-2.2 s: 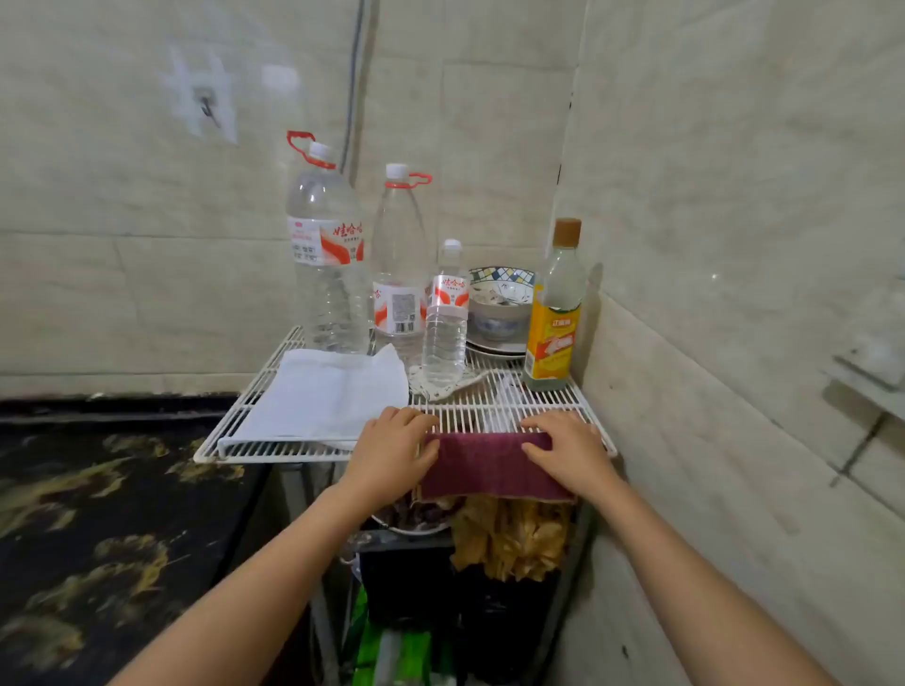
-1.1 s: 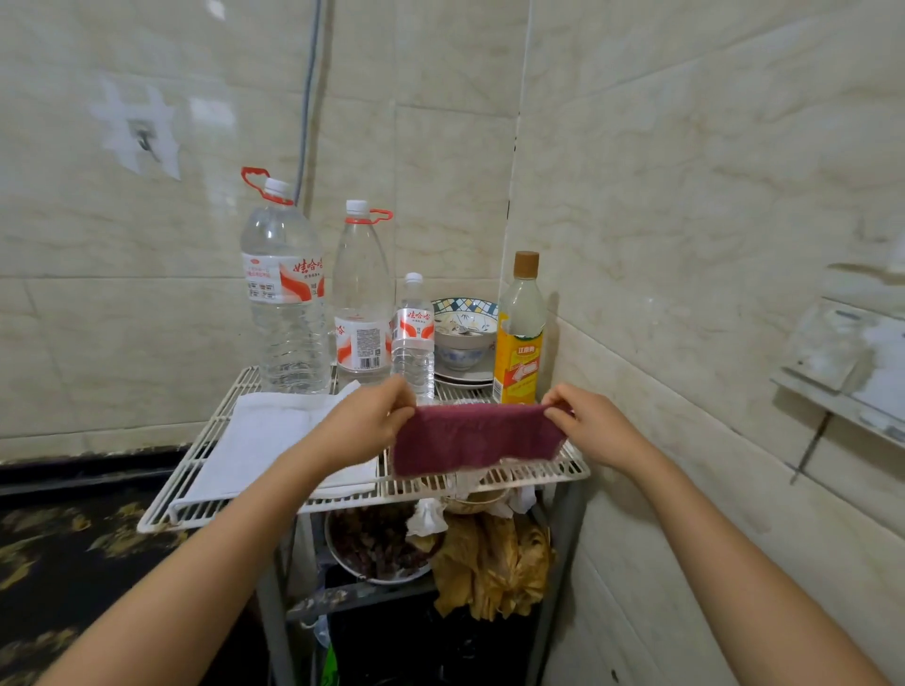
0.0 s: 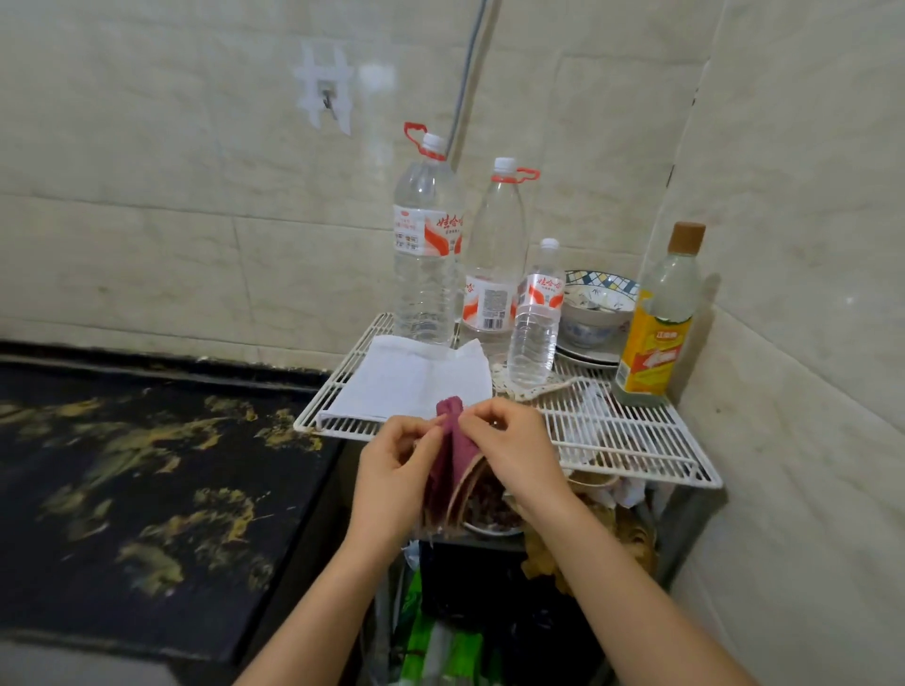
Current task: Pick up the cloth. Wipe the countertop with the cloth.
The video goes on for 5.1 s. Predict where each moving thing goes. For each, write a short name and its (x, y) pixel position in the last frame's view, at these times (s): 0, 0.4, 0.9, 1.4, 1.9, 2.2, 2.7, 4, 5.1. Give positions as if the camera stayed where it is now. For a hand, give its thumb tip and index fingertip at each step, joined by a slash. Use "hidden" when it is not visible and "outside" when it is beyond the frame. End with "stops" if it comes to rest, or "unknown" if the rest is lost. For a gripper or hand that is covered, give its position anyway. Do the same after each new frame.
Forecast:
maroon cloth: (452, 464) (422, 461) (224, 600) outside (209, 527) (315, 452) (336, 405) (294, 476) (175, 659)
left hand: (439, 427)/(442, 432) (432, 468)/(402, 414) (178, 606)/(199, 524) outside (39, 556)/(62, 541) (134, 482)/(142, 459) (195, 462)/(201, 481) (87, 528)/(97, 540) outside/(29, 562)
right hand: (458, 414)/(450, 422) (444, 470)/(419, 473) (235, 613)/(246, 550) outside (218, 525)/(215, 515) (314, 444)/(323, 444) (328, 408)/(343, 396) (270, 481)/(301, 473) (184, 620)/(181, 639)

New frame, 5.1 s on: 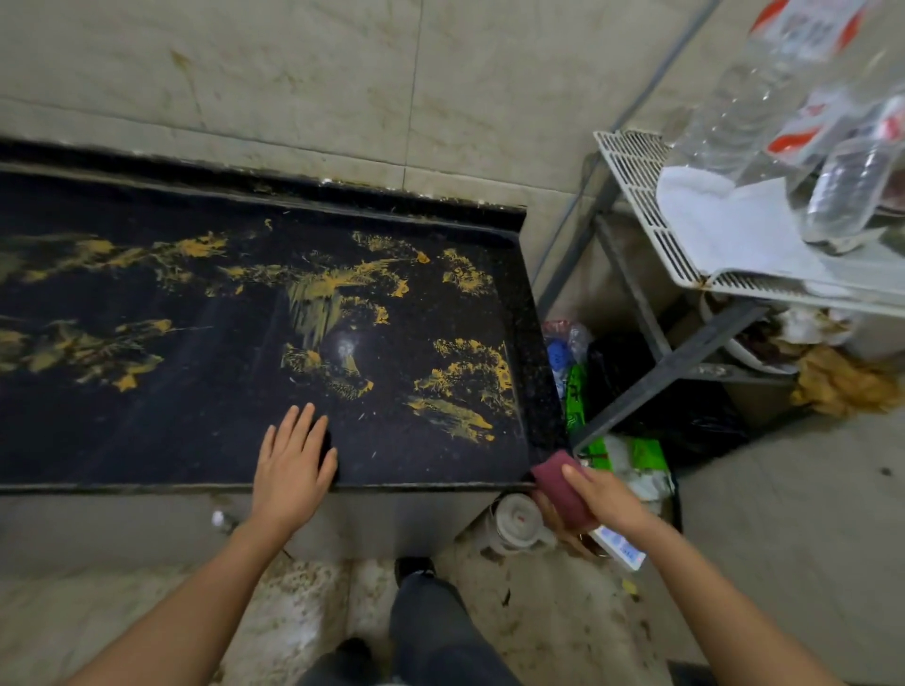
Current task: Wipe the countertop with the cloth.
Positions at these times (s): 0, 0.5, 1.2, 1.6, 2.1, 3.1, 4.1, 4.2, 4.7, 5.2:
maroon cloth: (566, 491) (518, 306) (425, 228) (419, 264) (537, 475) (493, 265) (484, 278) (481, 275) (487, 290) (505, 407)
left hand: (335, 443)/(319, 423) (311, 400)/(284, 396) (317, 392)/(282, 399) (318, 389)/(282, 403) (326, 404)/(295, 394) (325, 396)/(292, 405) (326, 396)/(290, 406) (326, 394)/(290, 407) (326, 395)/(289, 409) (326, 402)/(289, 389)
right hand: (558, 461)/(550, 475) (513, 311)/(520, 295) (422, 225)/(420, 229) (417, 254)/(411, 269) (534, 465)/(521, 473) (484, 267)/(484, 253) (472, 259)/(476, 257) (465, 263)/(475, 251) (470, 285)/(472, 266) (486, 405)/(487, 374)

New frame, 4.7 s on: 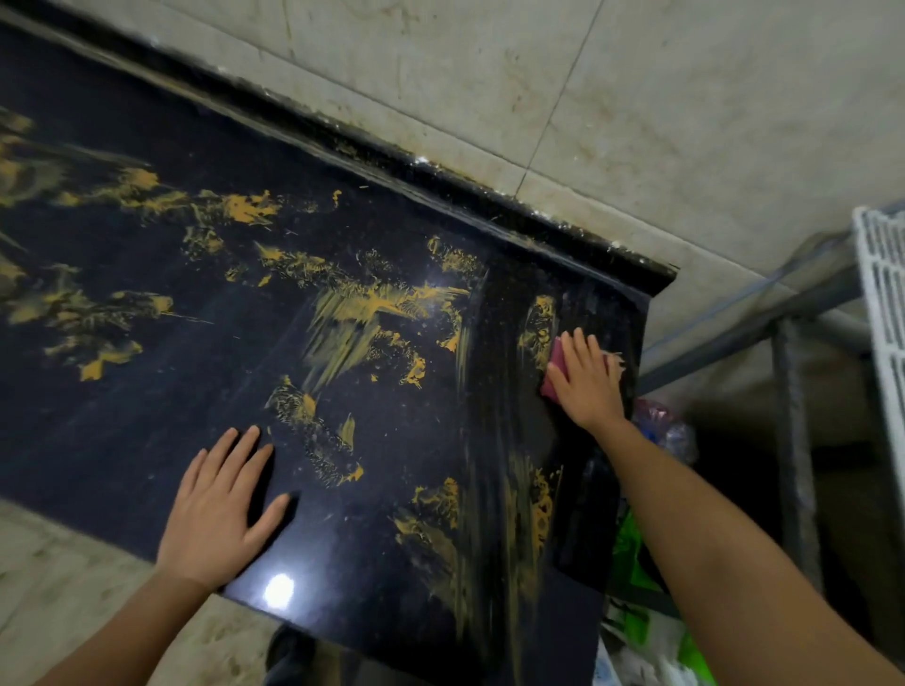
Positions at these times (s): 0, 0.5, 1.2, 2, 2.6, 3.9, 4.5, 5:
maroon cloth: (571, 372) (517, 594) outside (629, 401) (554, 287) (422, 656) (575, 451) (523, 292)
left hand: (292, 477)/(261, 456) (280, 497)/(264, 439) (279, 498)/(267, 441) (289, 489)/(262, 445) (290, 477)/(248, 449) (268, 498)/(258, 441) (272, 492)/(255, 441) (269, 466)/(242, 449)
right hand: (551, 360)/(566, 330) (482, 604)/(518, 511) (465, 683)/(474, 641) (660, 367)/(631, 369) (534, 280)/(544, 261) (392, 651)/(392, 619) (595, 413)/(568, 391) (508, 293)/(520, 272)

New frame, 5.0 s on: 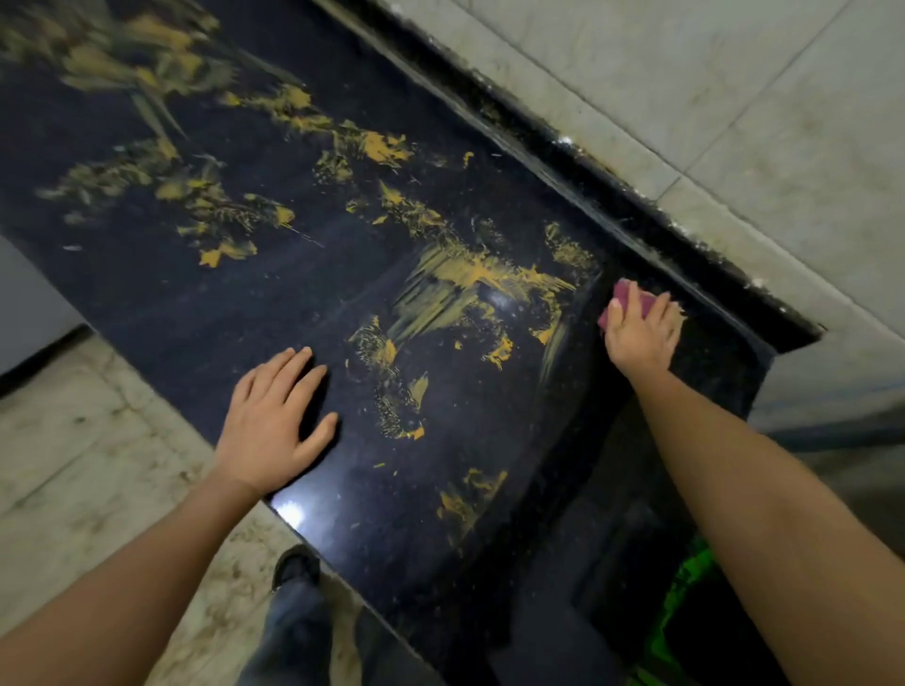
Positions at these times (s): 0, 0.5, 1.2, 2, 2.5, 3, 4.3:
maroon cloth: (633, 307) (563, 342) (347, 591) (597, 339) (576, 233) (502, 352) (567, 469)
left hand: (341, 397)/(316, 374) (343, 395)/(314, 383) (307, 417)/(315, 380) (282, 365)/(270, 346) (287, 372)/(269, 345) (284, 374)/(270, 351) (277, 381)/(271, 354)
right hand: (617, 303)/(636, 285) (538, 343)/(549, 309) (313, 605)/(325, 564) (576, 339)/(603, 316) (561, 228)/(571, 209) (476, 352)/(491, 323) (615, 442)/(586, 417)

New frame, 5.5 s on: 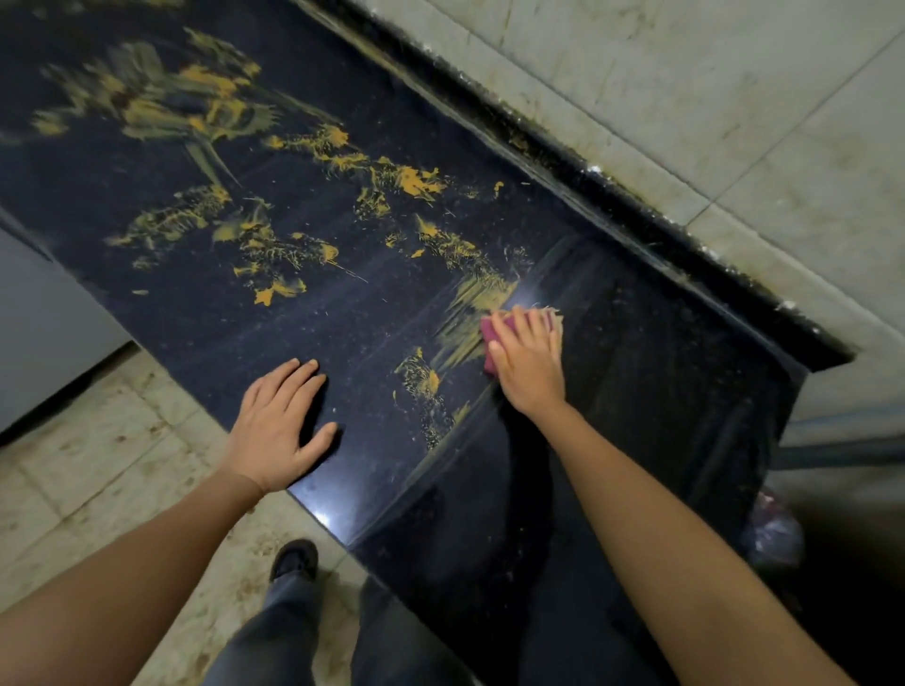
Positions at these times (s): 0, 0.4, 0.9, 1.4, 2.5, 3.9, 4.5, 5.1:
maroon cloth: (516, 338) (392, 479) (260, 544) (497, 395) (590, 269) (592, 300) (591, 327) (619, 265)
left hand: (341, 405)/(316, 382) (322, 423)/(321, 376) (242, 402)/(258, 357) (292, 371)/(294, 336) (303, 353)/(292, 351) (305, 353)/(291, 352) (305, 353)/(291, 352) (304, 366)/(292, 350)
right hand: (497, 336)/(497, 305) (365, 486)/(373, 470) (230, 545)/(250, 502) (557, 356)/(549, 339) (656, 209)/(625, 215) (624, 315)/(618, 321) (560, 345)/(603, 339) (688, 238)/(691, 244)

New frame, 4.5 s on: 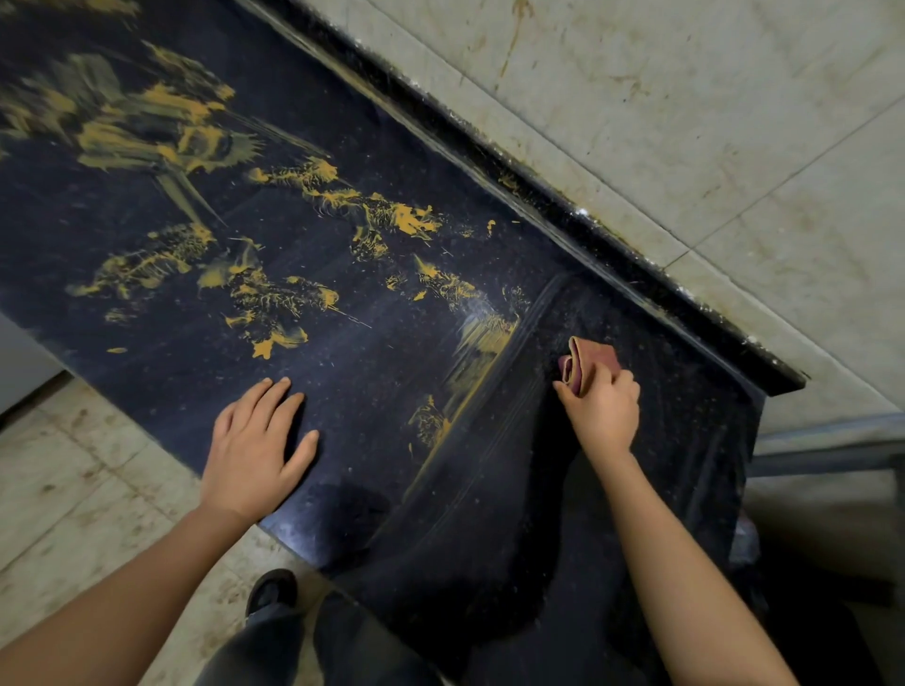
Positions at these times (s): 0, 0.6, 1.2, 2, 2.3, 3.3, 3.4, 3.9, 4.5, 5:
maroon cloth: (590, 366) (639, 326) (572, 380) (583, 293) (523, 404) (524, 333) (499, 370) (364, 557) (295, 581) (550, 404)
left hand: (319, 414)/(292, 405) (315, 425)/(292, 403) (320, 415)/(290, 407) (320, 411)/(288, 405) (319, 410)/(286, 406) (323, 419)/(294, 399) (317, 427)/(297, 394) (216, 477)/(238, 433) (216, 457)/(241, 414) (288, 425)/(278, 405)
right hand: (562, 385)/(600, 377) (701, 304)/(712, 315) (551, 403)/(568, 388) (547, 285)/(559, 270) (489, 443)/(489, 403) (485, 337)/(508, 309) (460, 377)/(487, 346) (295, 581)/(366, 504) (335, 569)/(311, 560) (518, 399)/(530, 378)

